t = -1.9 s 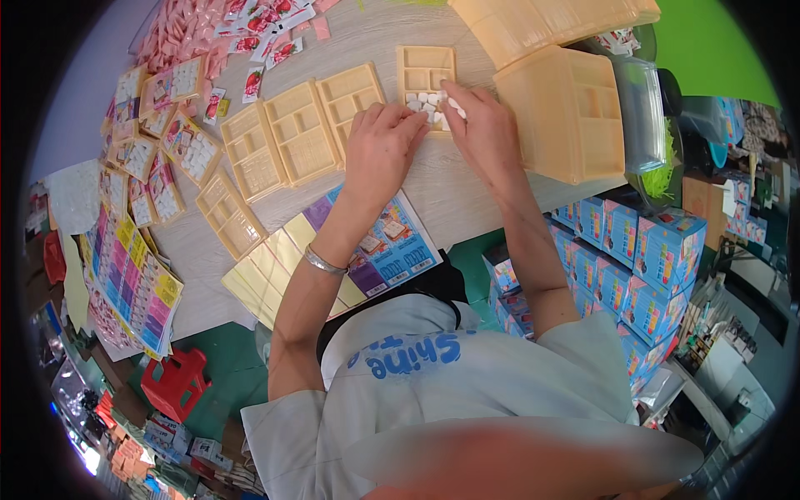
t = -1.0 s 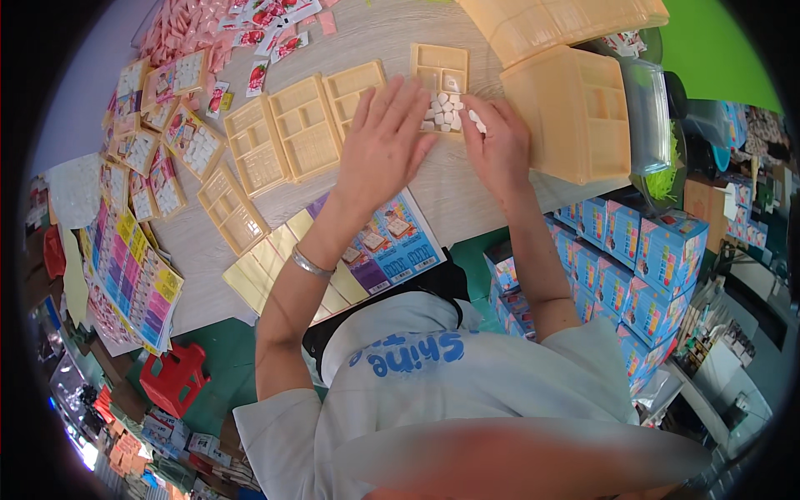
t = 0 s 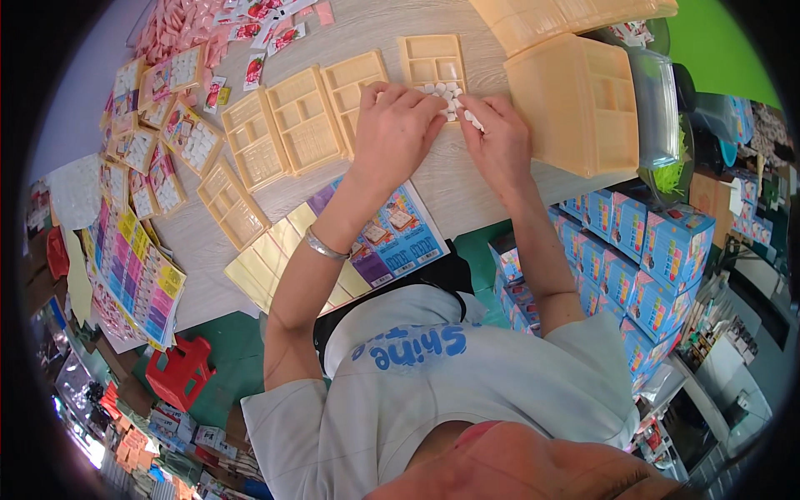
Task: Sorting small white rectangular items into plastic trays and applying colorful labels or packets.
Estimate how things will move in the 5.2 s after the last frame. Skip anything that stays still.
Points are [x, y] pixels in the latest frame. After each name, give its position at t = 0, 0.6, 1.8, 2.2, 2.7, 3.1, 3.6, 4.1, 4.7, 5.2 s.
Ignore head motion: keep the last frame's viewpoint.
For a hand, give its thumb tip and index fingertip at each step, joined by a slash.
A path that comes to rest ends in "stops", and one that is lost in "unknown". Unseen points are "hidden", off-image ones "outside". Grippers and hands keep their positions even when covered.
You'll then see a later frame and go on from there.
beige plastic compartment tray: [434, 80] [425, 80] [424, 81] [422, 86] stops
handful of small white pieces: [472, 120] [468, 115] [467, 135] [503, 128] [398, 99] [376, 124] [376, 124] [390, 118] [381, 122] [381, 122]
left hand: [440, 118]/[439, 107] [437, 124]/[439, 110] [454, 162]/[455, 98] [457, 156]/[446, 86] [372, 144]/[348, 89] [378, 154]/[355, 102] [357, 154]/[347, 136] [395, 137]/[376, 103] [419, 168]/[378, 102] [370, 159]/[375, 127]
right hand: [462, 115]/[462, 97] [459, 111]/[460, 95] [463, 131]/[460, 116] [479, 118]/[470, 110] [407, 59]/[393, 76] [387, 76]/[374, 80] [537, 105]/[509, 91] [658, 169]/[663, 145] outside outside

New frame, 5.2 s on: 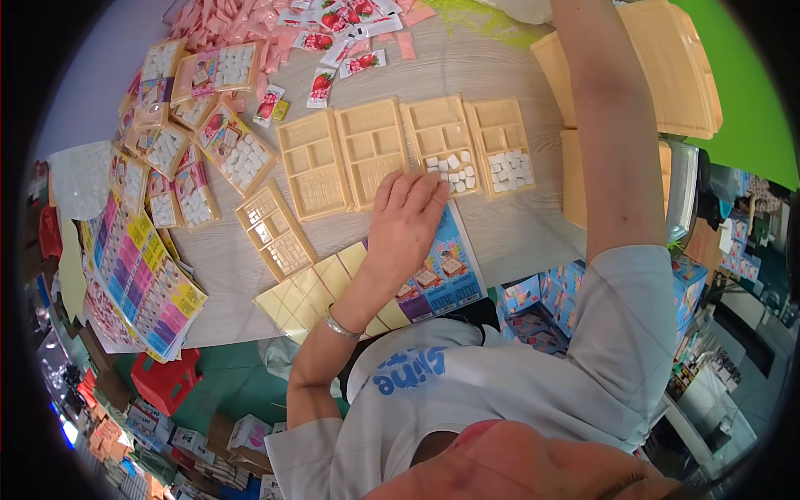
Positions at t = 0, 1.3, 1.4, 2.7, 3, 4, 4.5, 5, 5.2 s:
handful of small white pieces: [451, 171] [451, 171] [451, 171] hidden [451, 179] [445, 184] stops
handful of small white pieces: hidden [494, 84] [485, 117] [475, 151] [510, 135] [520, 136] [496, 139] [394, 155] [385, 165]
left hand: [434, 208]/[444, 178] [432, 176]/[433, 156] [435, 177]/[435, 156] [466, 173]/[456, 159] [450, 171]/[444, 160] [472, 219]/[448, 153] [466, 243]/[461, 212] [410, 216]/[396, 209] [386, 194]/[369, 175]
right hand: outside [515, 29]/[508, 29] [492, 68]/[489, 69] [492, 107]/[483, 104] [533, 104]/[518, 98] [543, 104]/[525, 98] [511, 102]/[491, 102] [380, 118]/[369, 122] [379, 123]/[369, 124]

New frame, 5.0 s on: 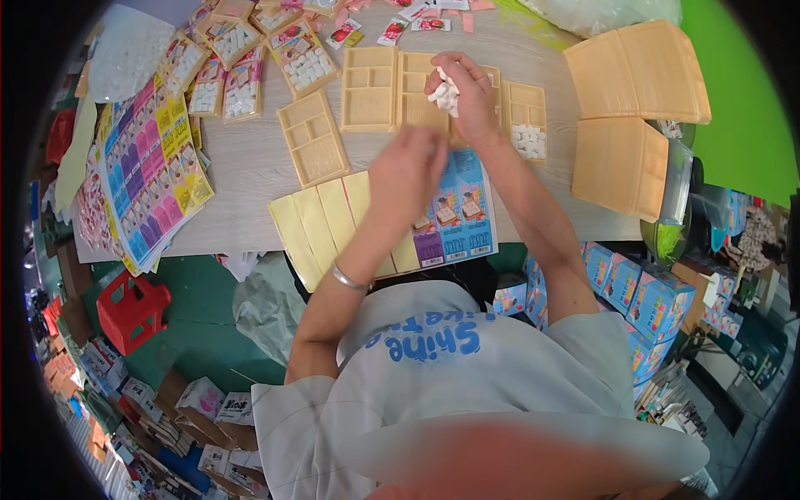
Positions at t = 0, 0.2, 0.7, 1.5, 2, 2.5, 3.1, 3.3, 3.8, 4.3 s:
handful of small white pieces: [445, 92] [435, 100] [480, 77] [462, 144] [470, 128] [478, 114] [486, 102] [489, 98] [485, 112] [480, 128]
left hand: [444, 149]/[434, 139] [427, 126]/[418, 106] [415, 122]/[414, 106] [439, 152]/[431, 102] [428, 149]/[412, 97] [444, 153]/[430, 99] [462, 149]/[438, 91] [413, 121]/[402, 87] [438, 102]/[427, 95] [413, 116]/[407, 112]
right hand: [443, 60]/[432, 62] [440, 64]/[431, 64] [482, 57]/[472, 60] [447, 126]/[435, 134] [467, 106]/[452, 101] [459, 108]/[460, 104] [459, 104]/[458, 94] [472, 96]/[472, 93] [451, 150]/[453, 143] [464, 120]/[468, 111]

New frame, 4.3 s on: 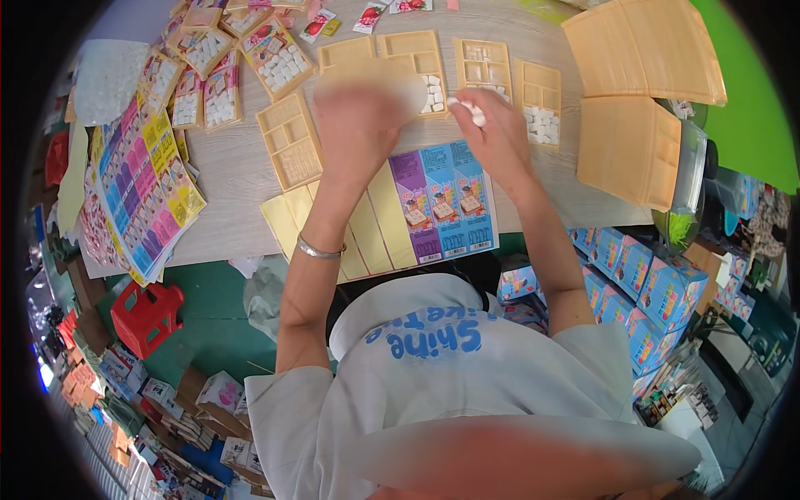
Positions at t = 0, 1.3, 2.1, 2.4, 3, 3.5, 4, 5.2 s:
beige plastic compartment tray: [414, 75] [409, 75] [391, 84] stops
beige plastic compartment tray: [350, 80] [350, 80] [350, 80] [350, 80] [348, 95] [341, 95] [348, 86] [301, 112]
handful of small white pieces: [474, 112] [446, 105] [490, 92] [339, 94] [317, 105] [311, 129] stops
left hand: [399, 106]/[392, 102] [427, 157]/[406, 103] [368, 123]/[331, 66] [367, 125]/[343, 73] [385, 133]/[352, 89] [383, 135]/[353, 84] [417, 155]/[392, 95] [321, 166]/[318, 161]
right hand: [454, 106]/[458, 96] [444, 98]/[432, 86] [488, 69]/[473, 67] [360, 89]/[362, 87] [350, 92]/[355, 89] [378, 54]/[356, 68] outside outside

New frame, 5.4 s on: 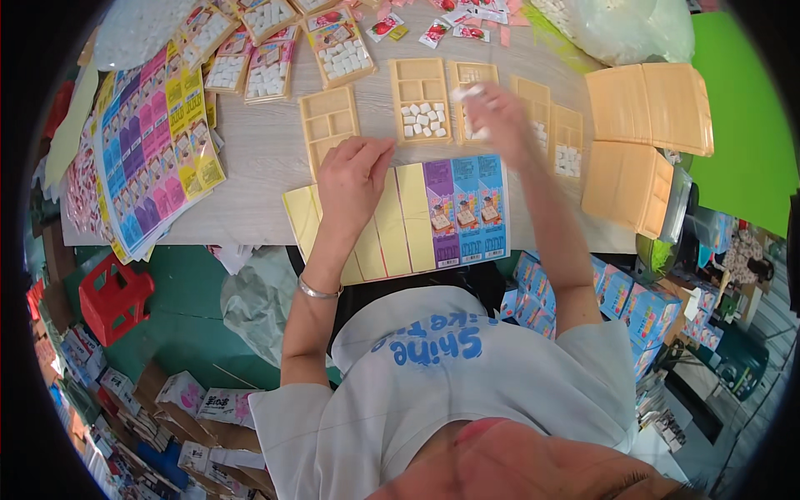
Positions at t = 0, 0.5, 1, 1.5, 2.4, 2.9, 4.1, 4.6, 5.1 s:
handful of small white pieces: [468, 94] [456, 128] [459, 125] [432, 131] [470, 118] [463, 107] [430, 144] [493, 136] [476, 134]
left hand: [387, 153]/[388, 143] [419, 131]/[417, 114] [417, 131]/[419, 119] [402, 133]/[398, 118] [445, 174]/[425, 118] [445, 169]/[433, 117] [396, 152]/[405, 128] [443, 177]/[426, 121] [440, 169]/[419, 116]
right hand: [467, 103]/[461, 103] [435, 129]/[430, 110] [448, 126]/[449, 106] [422, 128]/[419, 115] [453, 115]/[451, 103] [453, 104]/[451, 99] [420, 140]/[416, 131] [496, 103]/[473, 102] [479, 95]/[465, 102]

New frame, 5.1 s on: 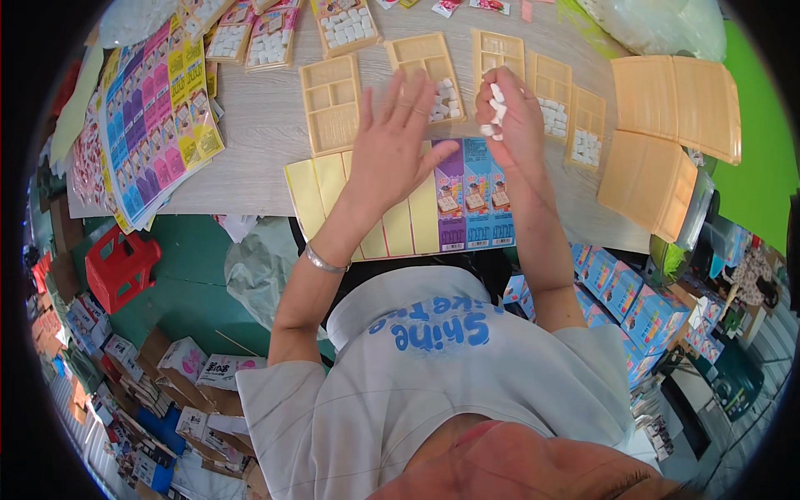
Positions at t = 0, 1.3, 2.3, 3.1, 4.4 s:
beige plastic compartment tray: [332, 104] [332, 104] [345, 105] stops
handful of small white pieces: [495, 111] [533, 154] [366, 95] [364, 121] hidden
left hand: [453, 145]/[433, 87] [451, 117]/[452, 89] [360, 143]/[326, 103] [383, 155]/[341, 105] [410, 164]/[375, 99]
right hand: [501, 70]/[486, 76] [553, 117]/[535, 126] [358, 65]/[352, 87] [652, 2]/outside [619, 14]/[619, 16]

